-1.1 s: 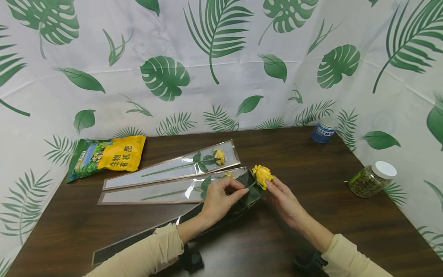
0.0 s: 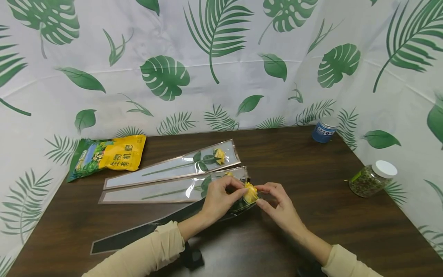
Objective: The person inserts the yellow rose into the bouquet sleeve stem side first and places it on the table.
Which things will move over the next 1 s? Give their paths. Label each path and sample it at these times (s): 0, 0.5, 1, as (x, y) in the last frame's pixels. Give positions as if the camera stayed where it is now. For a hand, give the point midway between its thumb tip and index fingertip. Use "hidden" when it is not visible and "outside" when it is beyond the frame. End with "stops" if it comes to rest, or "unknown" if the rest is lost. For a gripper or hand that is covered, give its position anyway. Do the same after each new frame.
yellow rose: (249, 193) (242, 209) (240, 212)
left hand: (248, 189) (251, 196) (226, 214)
right hand: (259, 194) (254, 206) (261, 217)

